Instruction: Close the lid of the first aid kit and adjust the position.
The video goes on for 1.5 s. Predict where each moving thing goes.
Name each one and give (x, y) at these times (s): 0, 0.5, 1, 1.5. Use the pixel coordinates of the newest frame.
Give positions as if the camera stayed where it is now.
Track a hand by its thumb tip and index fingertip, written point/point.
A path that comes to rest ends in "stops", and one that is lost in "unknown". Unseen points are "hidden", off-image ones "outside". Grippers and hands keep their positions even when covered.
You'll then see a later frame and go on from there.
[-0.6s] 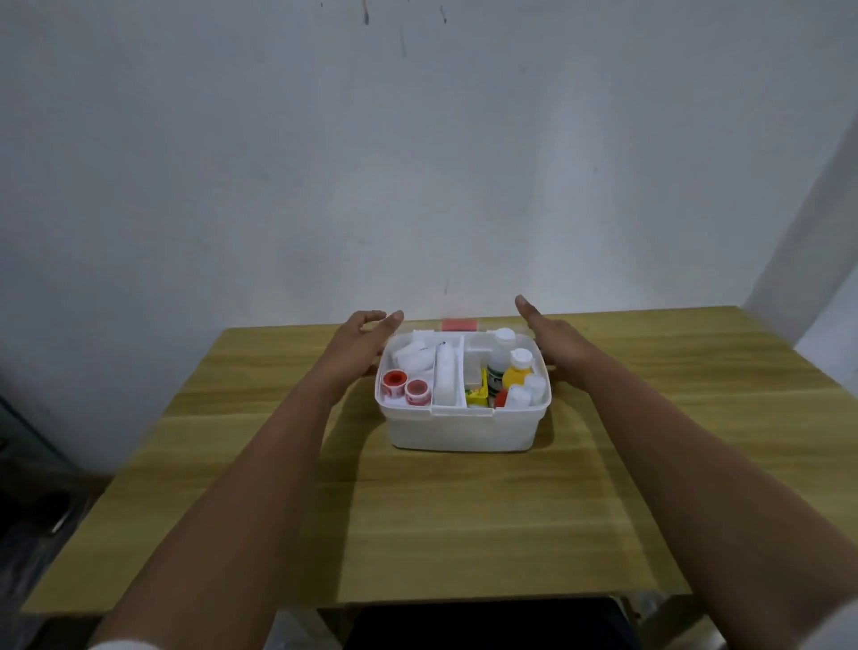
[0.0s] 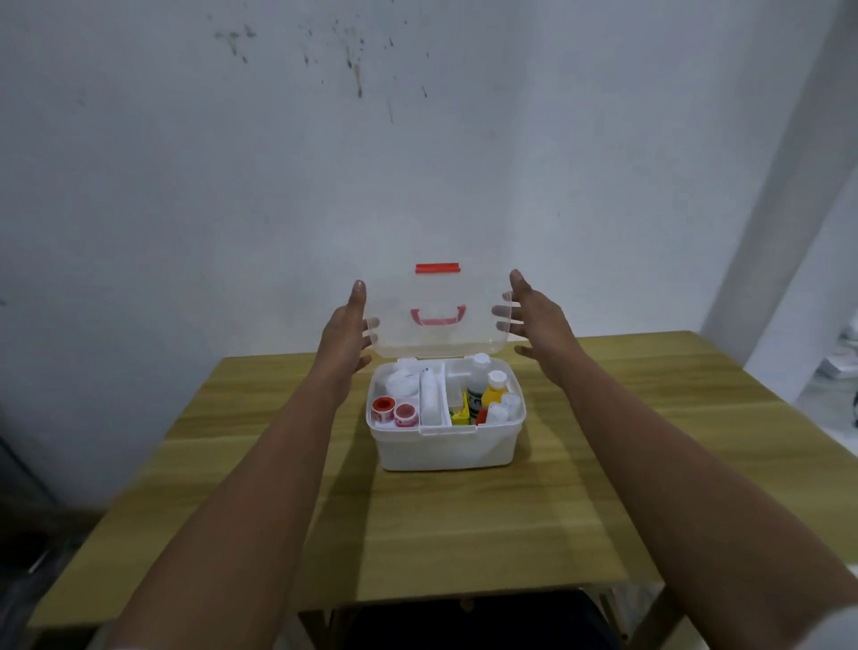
white first aid kit with clear lid and red handle: (445, 399) (448, 424) (458, 377) (456, 343)
left hand: (359, 284)/(366, 302) (445, 456)/(411, 372) (439, 403)/(421, 330) (440, 362)/(424, 301)
right hand: (511, 273)/(499, 302) (461, 465)/(475, 369) (492, 404)/(485, 331) (483, 365)/(482, 302)

